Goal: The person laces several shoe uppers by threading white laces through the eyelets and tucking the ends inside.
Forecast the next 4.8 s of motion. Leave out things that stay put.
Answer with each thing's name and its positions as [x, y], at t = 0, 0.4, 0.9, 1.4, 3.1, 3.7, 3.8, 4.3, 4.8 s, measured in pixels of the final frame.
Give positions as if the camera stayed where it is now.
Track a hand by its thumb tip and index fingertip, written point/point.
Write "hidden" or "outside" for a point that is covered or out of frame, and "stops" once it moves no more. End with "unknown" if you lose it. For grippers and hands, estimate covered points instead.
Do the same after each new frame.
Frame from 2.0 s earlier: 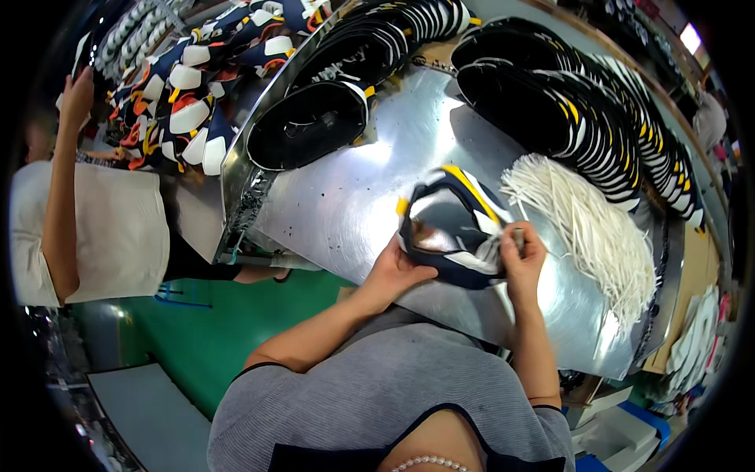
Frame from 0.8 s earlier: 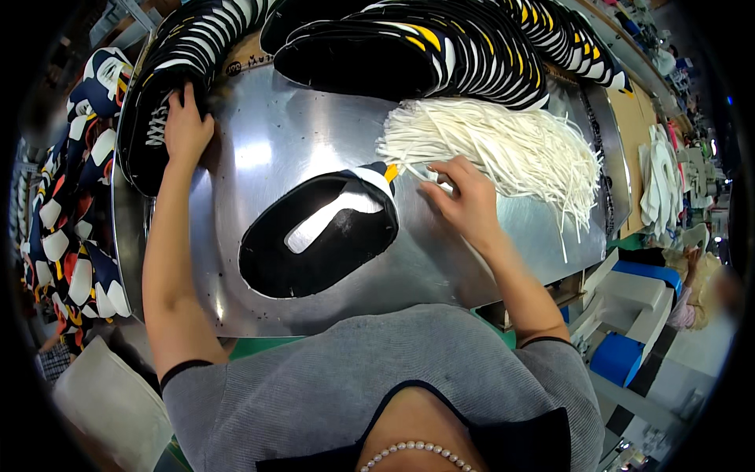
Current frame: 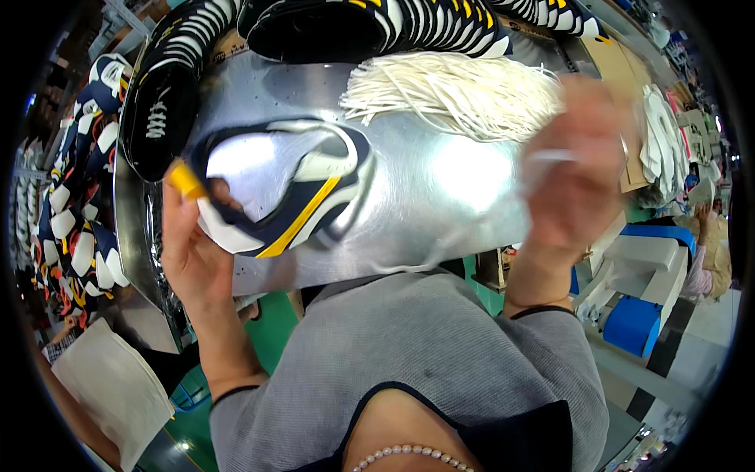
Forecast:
navy and white shoe upper with black lining: [283, 186] [294, 188] [297, 177] [322, 159] [297, 188] [276, 164] [273, 144] [232, 87] [262, 82]
white shoelace: [454, 242] [343, 237] [338, 226] [346, 224] [331, 228] [331, 228] [331, 228] [312, 127] [337, 132]
small lacing hook tool: [368, 138] [345, 146] [351, 148] [383, 159] [426, 112] [376, 142] [363, 140] [417, 243] [371, 109]
left hand: [184, 209]/[199, 170] [220, 222]/[215, 199] [285, 134]/[335, 152] [331, 143]/[361, 152] [322, 186]/[327, 181] [295, 189]/[291, 177] [297, 178]/[296, 163] [248, 138]/[234, 114] [288, 147]/[289, 121]
right hand: [597, 200]/[591, 156] [323, 154]/[324, 150] [331, 151]/[327, 152] [358, 162]/[357, 165] [385, 134]/[386, 112] [356, 141]/[350, 141] [345, 146]/[335, 153] [391, 257]/[391, 255] [334, 127]/[329, 118]

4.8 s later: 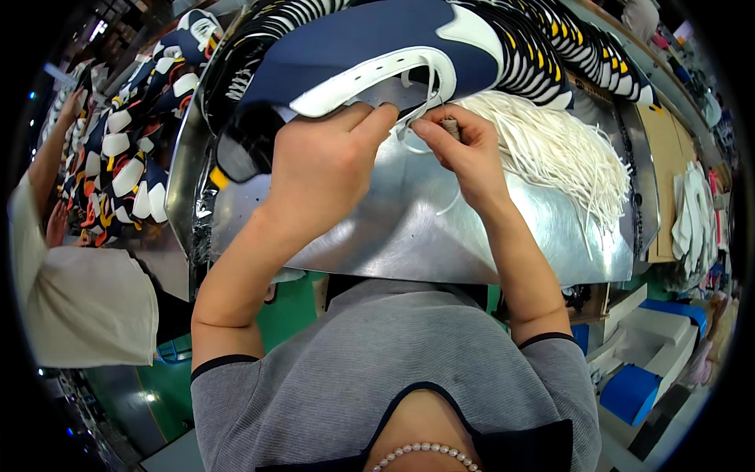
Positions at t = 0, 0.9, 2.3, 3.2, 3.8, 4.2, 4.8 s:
navy and white shoe upper with black lining: [363, 77] [352, 88] [372, 180] [372, 179] [384, 194] [375, 162] [360, 176]
white shoelace: [420, 136] [442, 172] [407, 153] [399, 144] [410, 161] [407, 255] [398, 260]
small lacing hook tool: [449, 126] [490, 311] [430, 136] [421, 200] [404, 192] [462, 151] [458, 175]
left hand: [376, 135]/[385, 114] [354, 109]/[355, 82] [393, 189]/[386, 181] [394, 178]/[382, 175] [383, 204]/[396, 193] [377, 204]/[392, 187] [396, 206]/[392, 213]
right hand: [416, 132]/[412, 125] [472, 323]/[465, 313] [411, 128]/[410, 129] [412, 203]/[416, 200] [405, 208]/[414, 193] [450, 154]/[443, 143] [429, 182]/[442, 162]

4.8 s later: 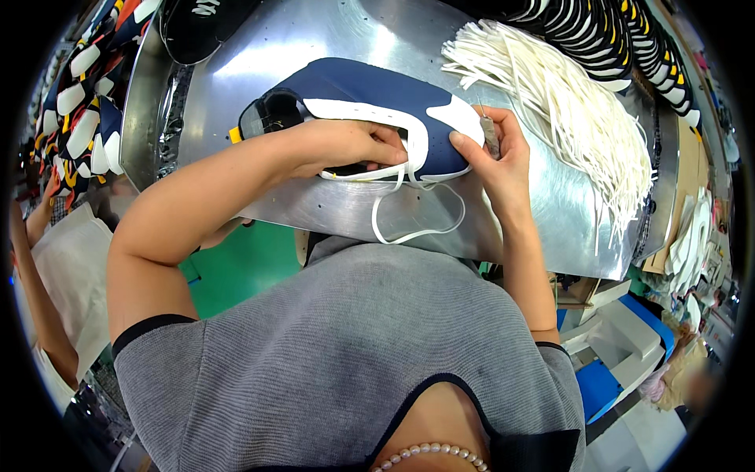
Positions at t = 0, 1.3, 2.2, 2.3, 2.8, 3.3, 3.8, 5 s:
navy and white shoe upper with black lining: [363, 120] [471, 134] [430, 135] [436, 136] [447, 140] [433, 136] [434, 143] [432, 149]
white shoelace: [401, 230] [483, 183] [440, 160] [444, 161] [450, 167] [455, 181] [457, 178] [436, 148]
small lacing hook tool: [490, 133] [556, 153] [461, 124] [463, 128] [472, 145] [468, 119] [464, 96] [449, 185]
left hand: [406, 160]/[398, 165] [427, 125]/[426, 117] [443, 123]/[431, 120] [448, 126]/[439, 118] [446, 131]/[436, 134] [434, 135]/[429, 142] [434, 159]/[431, 151] [423, 175]/[407, 153]
right hand: [452, 136]/[470, 111] [539, 139]/[545, 129] [446, 128]/[466, 105] [448, 131]/[469, 108] [468, 145]/[473, 146] [484, 140]/[487, 140] [463, 103]/[465, 98] [447, 189]/[450, 184]

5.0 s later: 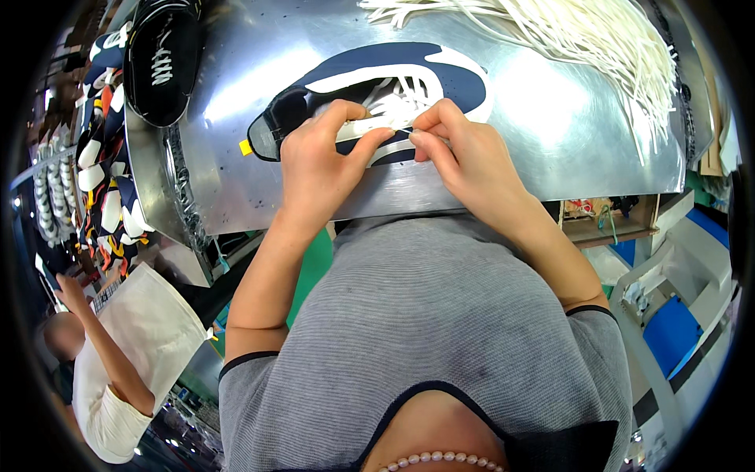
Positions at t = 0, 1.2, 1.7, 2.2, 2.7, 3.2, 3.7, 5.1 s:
navy and white shoe upper with black lining: [373, 104] [357, 115] [359, 121] [340, 125] [347, 106] [384, 118] [373, 90] [352, 82]
white shoelace: [399, 100] [387, 138] [401, 119] [403, 131] [420, 139] [439, 148] [406, 92] [403, 73]
small lacing hook tool: [420, 133] [395, 114] [416, 46] [407, 86] [374, 122] [458, 125] [462, 99] [433, 29]
left hand: [388, 133]/[363, 119] [382, 155]/[366, 154] [394, 166]/[357, 106] [373, 120]/[346, 93] [366, 126]/[361, 93] [410, 123]/[397, 92] [342, 106]/[327, 78] [380, 97]/[371, 79]
right hand: [417, 138]/[423, 131] [402, 123]/[394, 109] [382, 64]/[374, 53] [389, 98]/[394, 78] [378, 116]/[382, 98] [470, 149]/[472, 130] [445, 116]/[462, 98] [396, 35]/[397, 35]

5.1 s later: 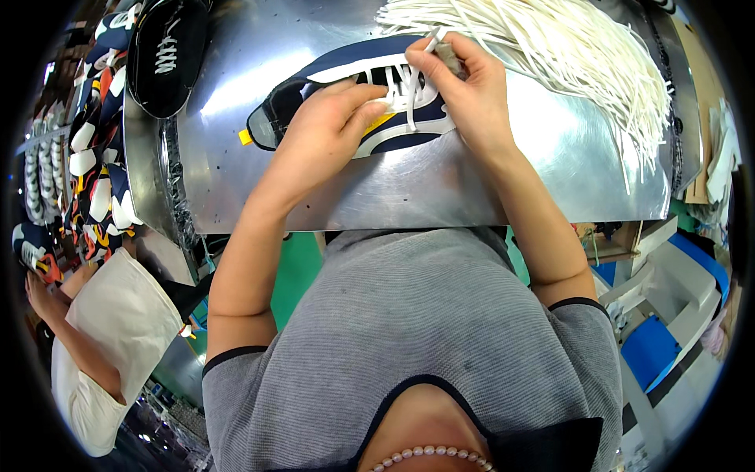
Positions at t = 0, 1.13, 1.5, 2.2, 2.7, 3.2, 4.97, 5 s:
navy and white shoe upper with black lining: [363, 99] [374, 95] [368, 97] [351, 118] [361, 118] [369, 121] [358, 123] [357, 122]
white shoelace: [409, 92] [413, 71] [398, 69] [406, 145] [411, 106] [437, 104] [386, 134] [387, 132]
small lacing hook tool: [446, 54] [428, 122] [418, 114] [399, 100] [525, 18] hidden hidden hidden
left hand: [387, 115]/[378, 96] [404, 118]/[378, 108] [394, 125]/[384, 116] [378, 143]/[375, 135] [387, 148]/[374, 140] [387, 151]/[381, 134] [360, 108]/[355, 79] [359, 108]/[355, 79]
right hand: [410, 56]/[410, 56] [432, 122]/[440, 127] [397, 109]/[417, 105] [399, 123]/[394, 108] [480, 9]/[481, 8] unknown

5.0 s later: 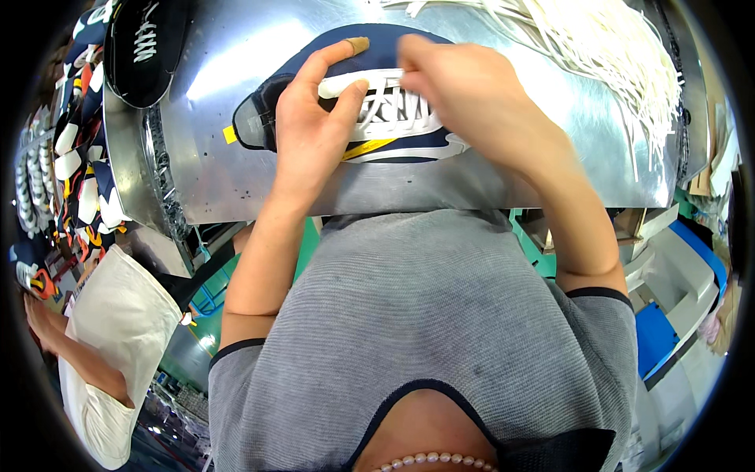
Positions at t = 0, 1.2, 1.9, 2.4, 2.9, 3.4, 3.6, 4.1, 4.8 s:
navy and white shoe upper with black lining: [359, 97] [359, 100] [367, 85] [357, 74] [358, 79] [360, 77] [361, 75] [362, 70] [367, 98]
white shoelace: [392, 109] [389, 98] [371, 81] [386, 71] [390, 72] [378, 66] [378, 61] [387, 60] [404, 90]
small lacing hook tool: hidden [436, 98] [430, 189] [479, 118] [429, 103] [427, 72] [425, 68] [411, 102] [413, 64]
left hand: [362, 82]/[356, 50] [369, 91]/[356, 48] [368, 48]/[365, 31] [351, 114]/[329, 65] [351, 106]/[341, 85] [363, 106]/[351, 87] [368, 102]/[351, 82] [373, 103]/[358, 83] [351, 118]/[374, 99]
right hand: [403, 76]/[419, 70] [409, 105]/[425, 109] [394, 177]/[368, 173] [439, 121]/[434, 112] [394, 108]/[402, 100] [388, 66]/[390, 71] [384, 64]/[394, 58] [410, 107]/[421, 107] [438, 24]/[435, 20]

